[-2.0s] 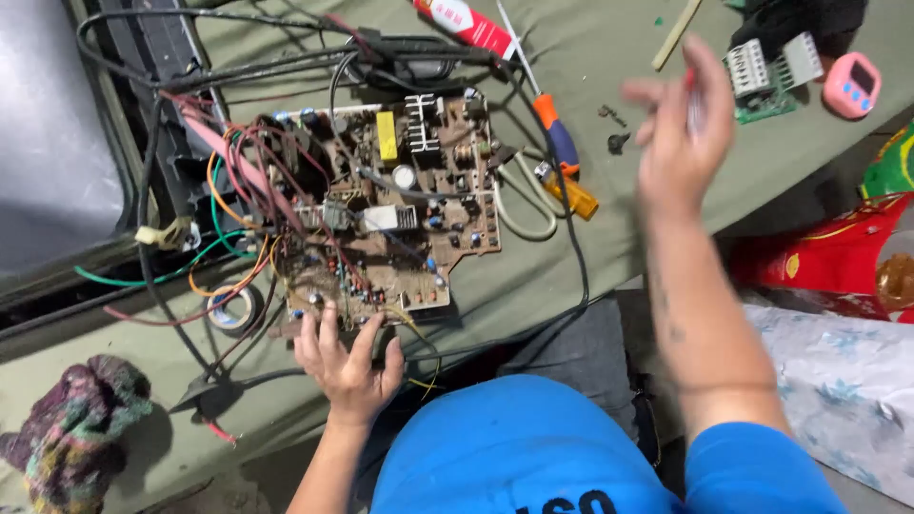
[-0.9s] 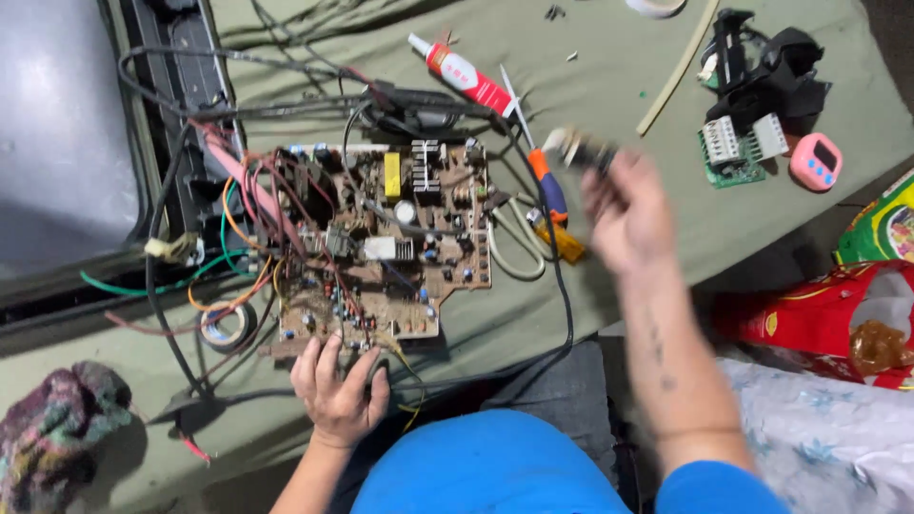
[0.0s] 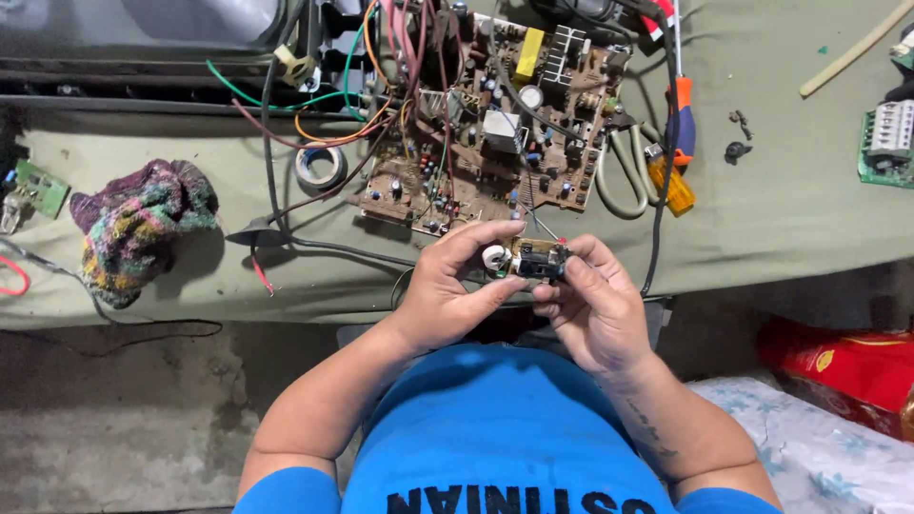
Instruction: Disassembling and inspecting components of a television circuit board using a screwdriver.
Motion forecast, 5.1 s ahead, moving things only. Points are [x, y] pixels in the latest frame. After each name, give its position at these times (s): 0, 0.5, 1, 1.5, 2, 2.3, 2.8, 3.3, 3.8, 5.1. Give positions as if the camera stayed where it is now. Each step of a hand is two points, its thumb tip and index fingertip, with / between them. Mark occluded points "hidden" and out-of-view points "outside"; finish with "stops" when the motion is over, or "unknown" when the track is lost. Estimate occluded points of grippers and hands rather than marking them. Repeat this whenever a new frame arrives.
screwdriver with clear and red handle: [558, 240] [640, 278] [625, 295] [564, 318] [570, 305] [589, 302] [577, 289] [579, 297] [560, 291] [559, 293]
small green circuit board module: [526, 258] [485, 243] [448, 245] [446, 243] [453, 242] [465, 240] [466, 239] [464, 241] [479, 246] [484, 248]
left hand: [523, 282]/[518, 223] [483, 273]/[469, 221] [434, 252]/[428, 213] [440, 237]/[431, 221] [448, 239]/[436, 222] [474, 265]/[454, 250] [475, 266]/[447, 232] [475, 267]/[439, 224] [493, 274]/[439, 201] [496, 274]/[453, 205]
right hand: [575, 261]/[570, 252] [685, 330]/[672, 265] [668, 322]/[654, 292] [588, 355]/[586, 326] [595, 341]/[590, 312] [627, 333]/[612, 310] [606, 314]/[599, 295] [613, 321]/[601, 302] [588, 323]/[572, 295] [592, 307]/[572, 295]

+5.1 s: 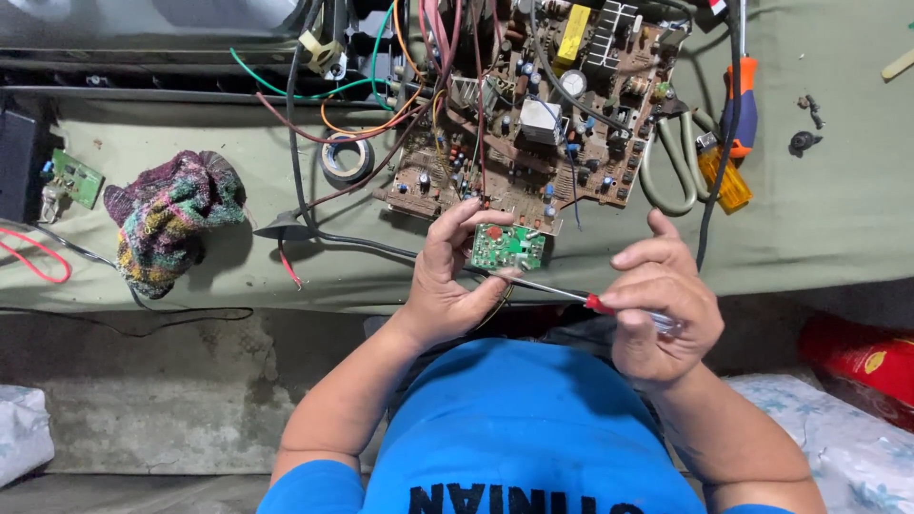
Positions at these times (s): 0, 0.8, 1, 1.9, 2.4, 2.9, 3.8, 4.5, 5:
screwdriver with clear and red handle: [587, 300] [662, 260] [700, 247] [645, 201] [608, 180] [603, 201] [613, 160] [653, 186] [608, 196]
small green circuit board module: [507, 247] [483, 225] [478, 220] [411, 199] [387, 196] stops
left hand: [518, 275]/[475, 201] [492, 256]/[458, 193] [485, 248]/[447, 184] [417, 203]/[388, 173] [394, 199]/[360, 174] [400, 198]/[365, 176] stops
right hand: [624, 318]/[601, 301] [712, 269]/[697, 261] [753, 258]/[736, 252] [649, 200]/[655, 198] [603, 186]/[608, 180] [583, 195]/[588, 189] [607, 155]/[618, 165] [638, 172]/[645, 188] [600, 186]/[604, 198]

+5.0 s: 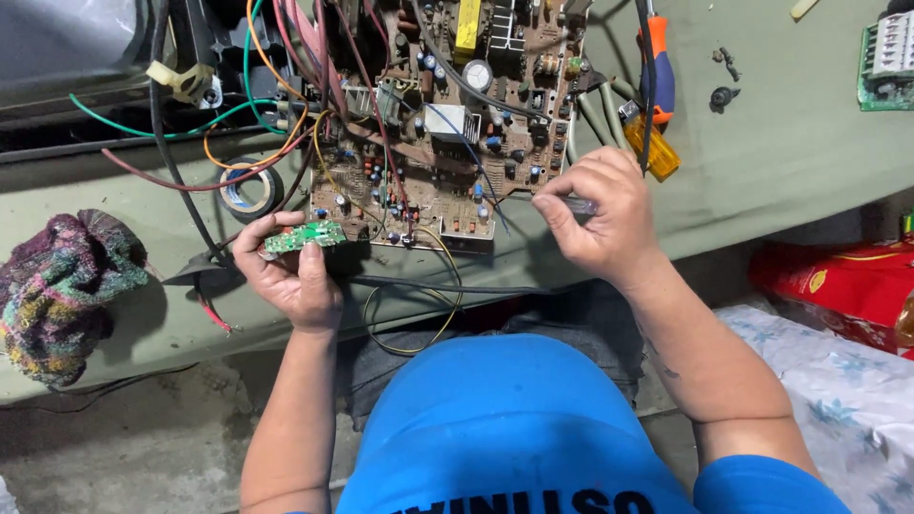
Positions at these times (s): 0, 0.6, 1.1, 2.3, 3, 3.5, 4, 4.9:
screwdriver with clear and red handle: [546, 200] [562, 228] [535, 254] [543, 243] [543, 233] [598, 253] [636, 351] [460, 340]
small green circuit board module: [304, 237] [304, 238] [303, 239] [305, 240] [304, 241] [294, 249] [279, 261] [283, 250]
left hand: [316, 241]/[274, 222] [315, 241]/[271, 224] [316, 243]/[272, 225] [317, 242]/[273, 224] [317, 244]/[272, 223] [303, 255]/[259, 223] [286, 269]/[234, 241] [295, 258]/[250, 224]
right hand: [533, 192]/[542, 201] [535, 219]/[546, 221] [523, 274]/[530, 258] [536, 256]/[540, 244] [542, 234]/[543, 232] [612, 249]/[611, 244] [659, 354]/[664, 348] [453, 359]/[452, 334]

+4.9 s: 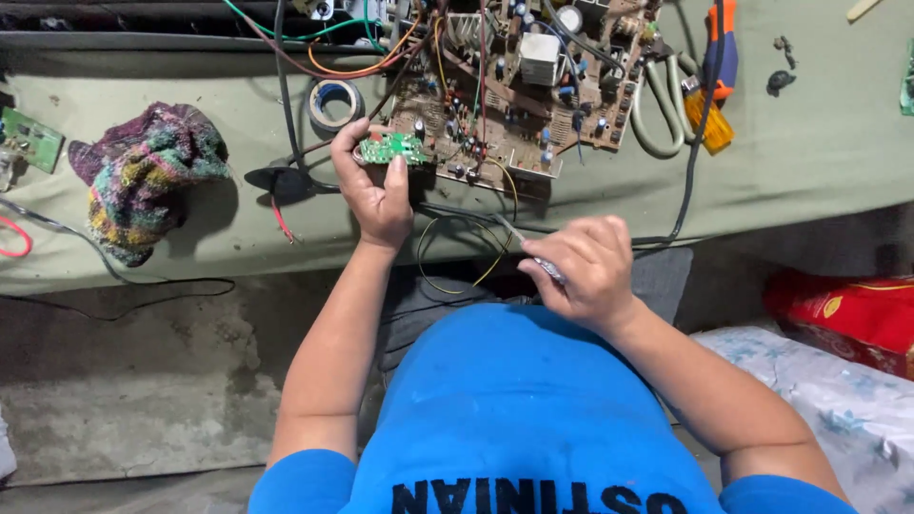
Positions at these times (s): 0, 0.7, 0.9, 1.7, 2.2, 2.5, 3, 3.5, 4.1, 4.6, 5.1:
screwdriver with clear and red handle: [528, 247] [518, 217] [523, 227] [560, 127] [567, 119] [570, 126] [572, 126] [562, 120] [540, 121] [533, 113] [519, 104]
right hand: [520, 262]/[521, 242] [504, 207]/[504, 197] [511, 230]/[511, 220] [540, 120]/[541, 122] [549, 115]/[548, 128] [565, 116]/[560, 126] [566, 115]/[563, 130] [557, 110]/[557, 123] [535, 110]/[538, 122] [532, 102]/[537, 114] [513, 93]/[527, 109]

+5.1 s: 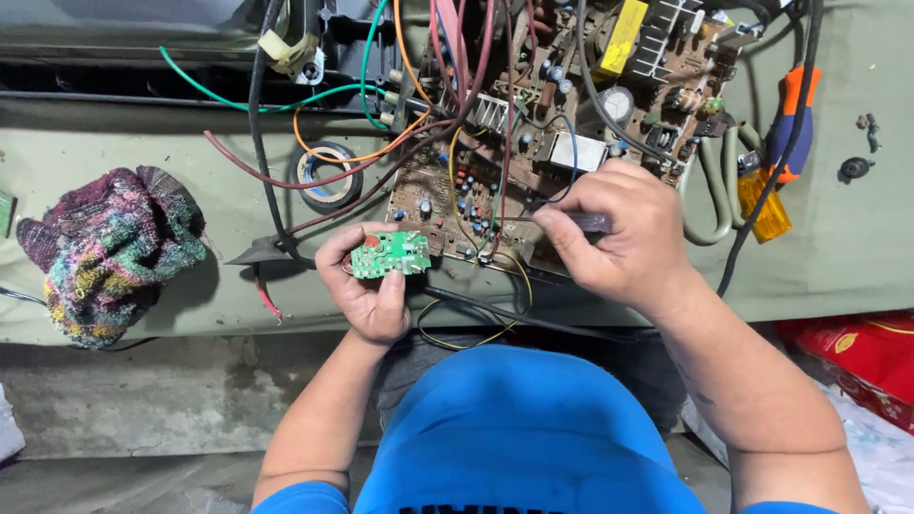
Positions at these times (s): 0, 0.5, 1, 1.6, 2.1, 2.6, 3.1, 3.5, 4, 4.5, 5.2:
screwdriver with clear and red handle: [550, 218] [542, 237] [547, 234] [515, 211] [520, 217] [539, 215] [537, 222] [539, 219] [536, 219] [517, 207] [545, 217]
right hand: [543, 207]/[559, 221] [524, 222]/[536, 230] [527, 219]/[533, 228] [486, 200]/[513, 205] [495, 204]/[515, 208] [512, 204]/[532, 206] [508, 212]/[524, 213] [506, 206]/[523, 207] [508, 212]/[522, 212] [493, 203]/[513, 204] [519, 210]/[532, 209]

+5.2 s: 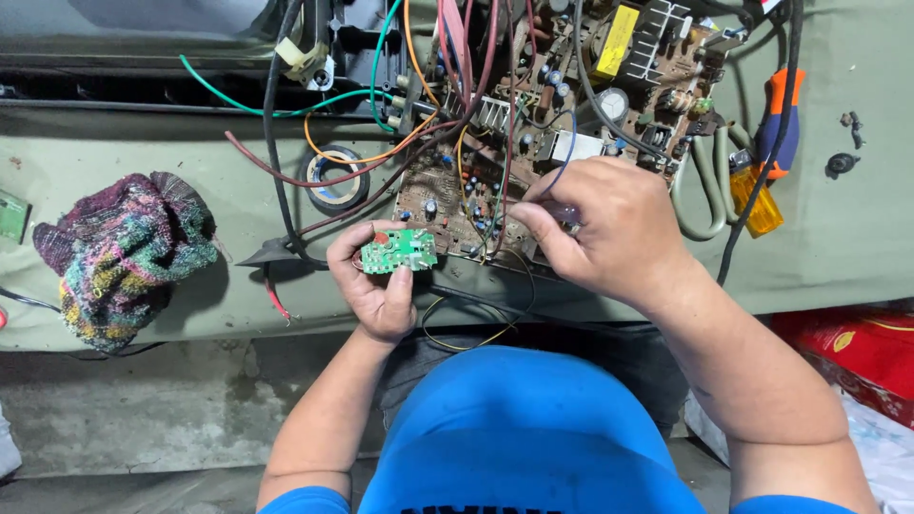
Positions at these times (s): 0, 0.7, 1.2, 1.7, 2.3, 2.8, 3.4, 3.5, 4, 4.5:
screwdriver with clear and red handle: [548, 211] [557, 228] [561, 228] [580, 232] [580, 248] [581, 270] [564, 277] [561, 295] [568, 321] [567, 311]
right hand: [523, 204]/[535, 205] [534, 223]/[543, 221] [540, 221]/[549, 222] [559, 226]/[569, 228] [556, 242]/[568, 246] [554, 262]/[572, 264] [537, 267]/[557, 264] [538, 290]/[551, 280] [547, 317]/[552, 304] [547, 312]/[551, 296]

